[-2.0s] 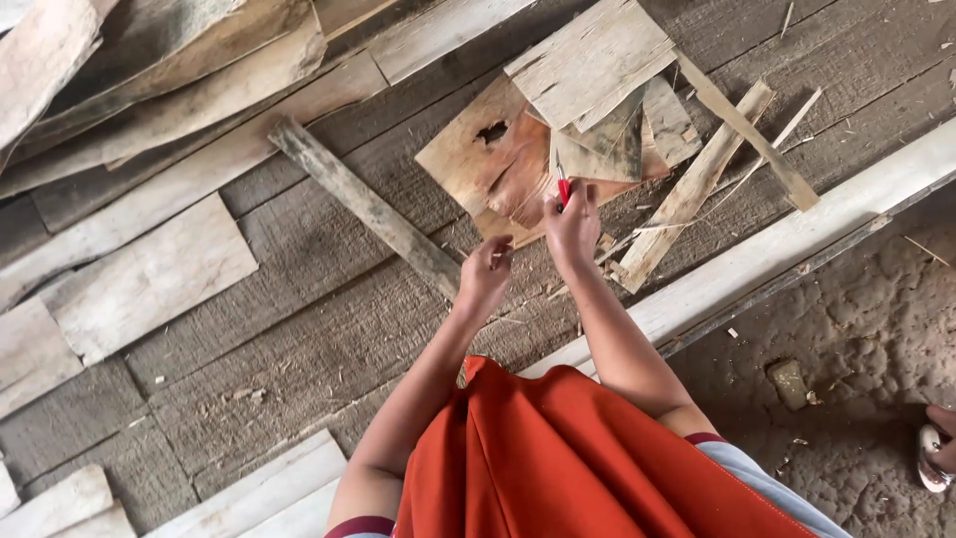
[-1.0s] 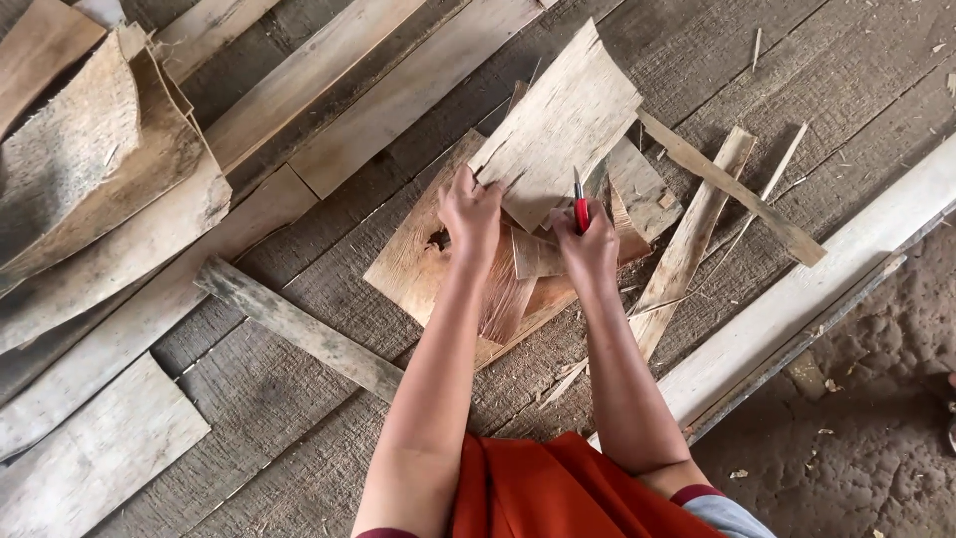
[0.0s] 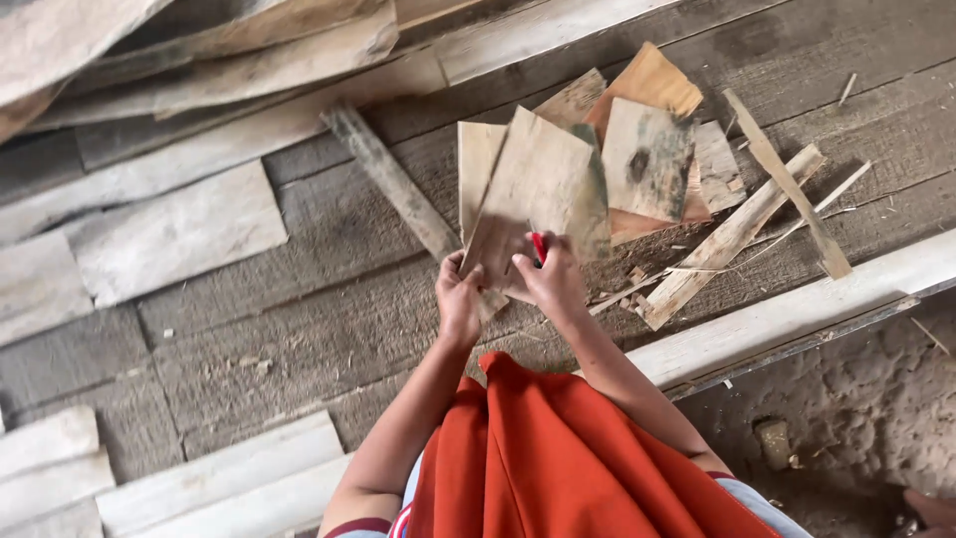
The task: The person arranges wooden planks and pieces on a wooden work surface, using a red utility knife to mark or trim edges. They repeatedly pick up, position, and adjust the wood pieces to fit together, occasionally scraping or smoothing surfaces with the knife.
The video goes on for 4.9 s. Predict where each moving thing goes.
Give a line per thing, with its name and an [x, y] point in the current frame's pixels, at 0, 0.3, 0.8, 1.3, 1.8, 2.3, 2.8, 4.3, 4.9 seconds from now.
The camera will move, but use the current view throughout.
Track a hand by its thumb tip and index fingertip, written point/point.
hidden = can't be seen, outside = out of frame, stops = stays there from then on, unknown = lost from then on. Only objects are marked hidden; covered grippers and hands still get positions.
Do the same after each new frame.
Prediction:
red utility knife: [539, 247] [511, 274] [494, 286] [395, 337] [235, 371] [163, 370] [172, 341] [146, 325] [148, 322]
long cracked veneer piece: [524, 199] [460, 243] [429, 245] [282, 320] [166, 377] [92, 365] [112, 350] [82, 357] [82, 357]
short pale veneer piece: [480, 167] [395, 236] [407, 281] stops
dark-stained rectangular veneer piece: [589, 202] [563, 200] stops
left hand: [482, 266]/[470, 251] [443, 313]/[427, 305] [406, 345]/[374, 330] [305, 362]/[305, 344] [186, 413]/[194, 403] [4, 477]/outside outside [24, 399]/outside [23, 405]/outside
right hand: [515, 259]/[531, 242] [489, 299]/[500, 282] [476, 306]/[478, 291] [366, 347]/[379, 325] [224, 395]/[217, 369] [138, 378]/[151, 370] [143, 351]/[161, 329] [137, 349]/[147, 326] [143, 345]/[148, 322]

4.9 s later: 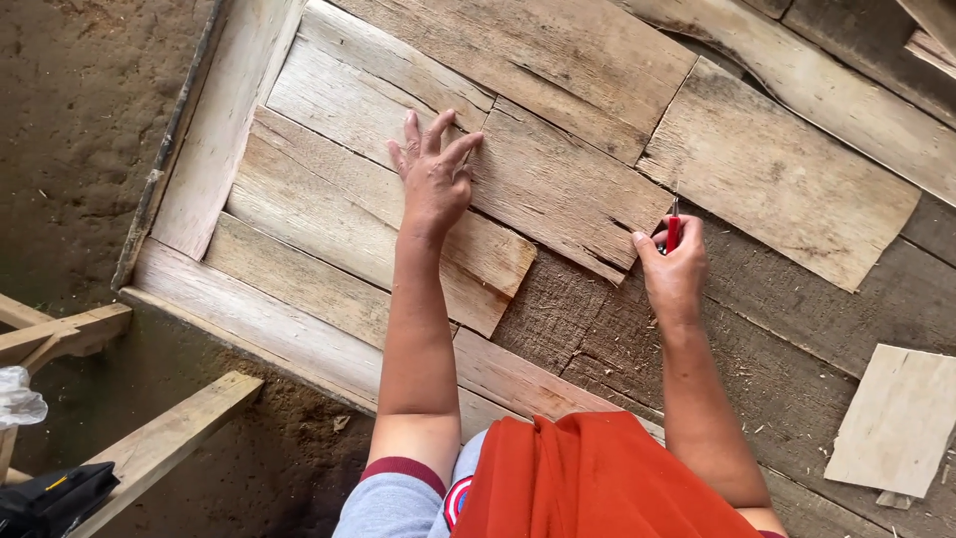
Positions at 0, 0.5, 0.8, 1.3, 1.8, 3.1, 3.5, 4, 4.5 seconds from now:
red utility knife: [672, 230] [676, 230] [678, 230] [678, 231] [675, 231] [765, 383] [907, 475] outside [921, 479]
short pale veneer piece: [893, 420] [893, 420] [893, 420] [893, 420] [893, 420] [893, 420] [892, 404] [906, 392] [755, 367]
left hand: [472, 175]/[483, 140] [470, 176]/[482, 141] [457, 174]/[484, 142] [459, 172]/[482, 146] [482, 171]/[482, 144] [712, 420]/[730, 404] [809, 492]/[822, 476] [895, 518]/[861, 443] [725, 406]/[715, 385]
right hand: [636, 240]/[663, 226] [640, 238]/[670, 217] [641, 240]/[670, 218] [641, 241]/[668, 219] [641, 240]/[666, 219] [739, 385]/[763, 381] [870, 471]/[940, 477] [951, 492]/outside [887, 463]/[894, 437]

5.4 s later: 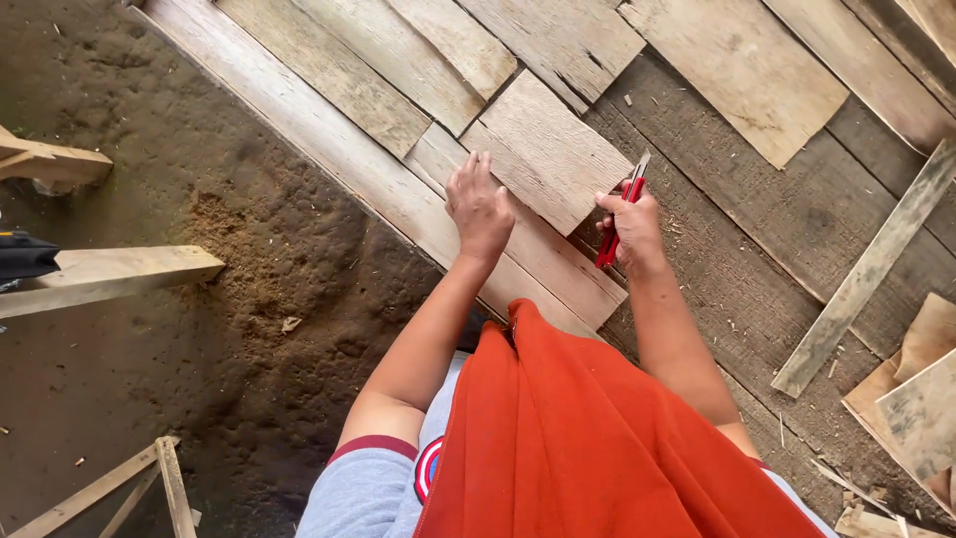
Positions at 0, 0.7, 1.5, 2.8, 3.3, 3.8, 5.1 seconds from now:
red utility knife: [624, 209] [624, 194] [626, 182] [625, 163] [605, 165] [642, 215] [810, 370]
left hand: [504, 191]/[490, 153] [544, 180]/[531, 137] [545, 186]/[531, 140] [545, 184]/[532, 137] [546, 185]/[533, 138] [549, 189]/[538, 143] [703, 356]/[723, 344]
right hand: [599, 197]/[622, 186] [603, 183]/[617, 181] [604, 179]/[607, 183] [595, 172]/[611, 157] [579, 182]/[604, 146] [629, 223]/[637, 203] [789, 358]/[842, 367]

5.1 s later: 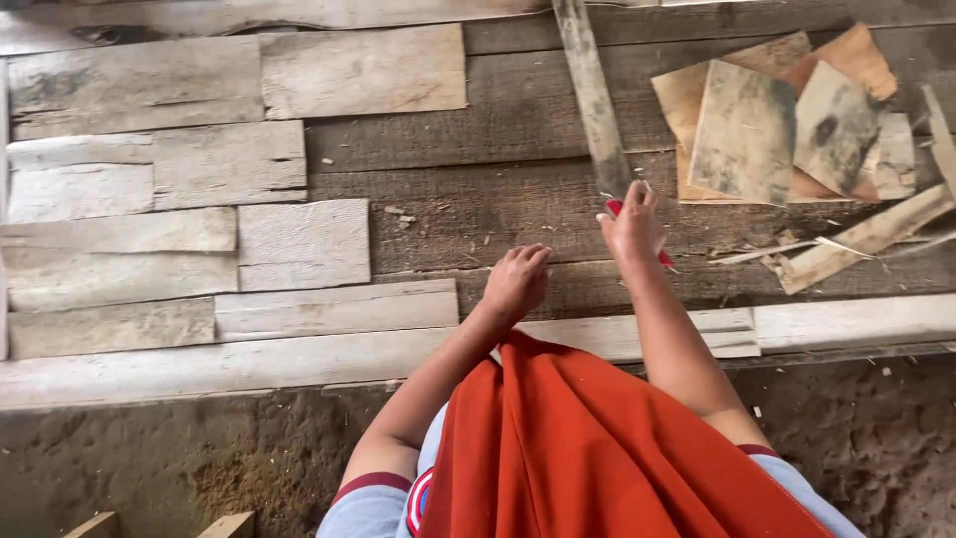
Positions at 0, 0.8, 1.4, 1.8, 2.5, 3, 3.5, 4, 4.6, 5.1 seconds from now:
red utility knife: [620, 214] [809, 198] [785, 198] [675, 256] [683, 207] [552, 180] [477, 175] [470, 162] stops
dark-stained rectangular veneer piece: [742, 131] [742, 131] [675, 140] [578, 185] [566, 213] [458, 149] [391, 163] [382, 162] [381, 122] [398, 162]
long narrow weathered wooden slat: [595, 105] [666, 126] [639, 136] stops
left hand: [547, 274]/[550, 253] [704, 204]/[689, 176] [686, 174]/[672, 158] [638, 214]/[583, 193] [486, 240]/[477, 222] [374, 227]/[359, 208] [305, 203]/[293, 175] [294, 173]/[263, 152] [388, 159]/[372, 153] [288, 189]/[286, 163]
right hand: [599, 220]/[635, 192] [778, 201]/[788, 201] [755, 193]/[751, 181] [645, 253]/[644, 235] [646, 192]/[646, 178] [524, 177]/[529, 164] [451, 176]/[457, 164] [448, 162]/[448, 151] [444, 160]/[455, 144] [440, 168]/[452, 152]

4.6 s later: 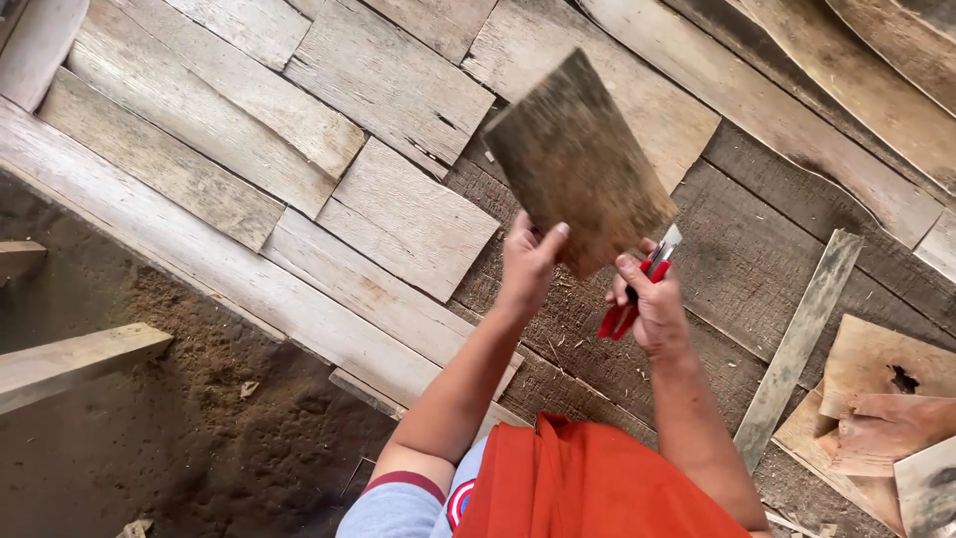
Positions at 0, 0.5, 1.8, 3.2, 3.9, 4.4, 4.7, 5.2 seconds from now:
red utility knife: [642, 282] [629, 264] [650, 270] [686, 445] [696, 467] [699, 464] [706, 442] [711, 453]
dark-stained rectangular veneer piece: [580, 161] [555, 196] [565, 199] [595, 377] stops
long narrow weathered wooden slat: [798, 353] [798, 353] [798, 353] [647, 378] [648, 374] [643, 369] [645, 373] [647, 379]
left hand: [570, 226]/[554, 199] [442, 165]/[459, 138] [458, 165]/[469, 132] [625, 404]/[631, 373] [651, 400]/[633, 355] unknown
right hand: [618, 260]/[636, 245] [598, 249]/[620, 240] [627, 246]/[642, 241] [660, 452]/[677, 410] [669, 471]/[697, 433] [670, 467]/[696, 430] [693, 458]/[694, 433] [696, 468]/[701, 446]

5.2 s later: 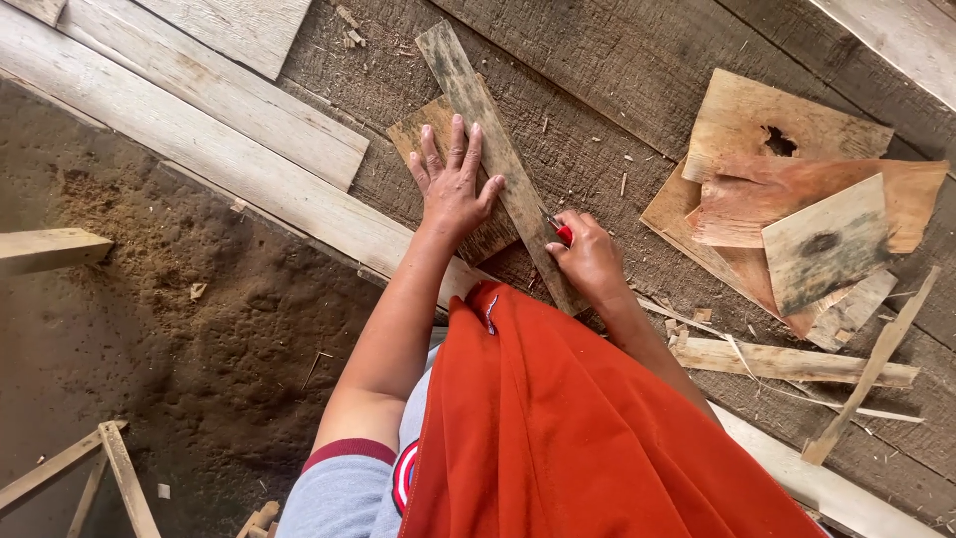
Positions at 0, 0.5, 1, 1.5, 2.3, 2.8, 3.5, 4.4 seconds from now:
red utility knife: [565, 233] [567, 227] [556, 243] [554, 241] [570, 214] [502, 102] [487, 89] [497, 111]
right hand: [549, 251]/[554, 228] [542, 253]/[559, 222] [534, 261]/[556, 223] [535, 261]/[555, 224] [548, 236]/[565, 205] [499, 117]/[508, 102] [486, 104]/[496, 97] [498, 140]/[508, 137]

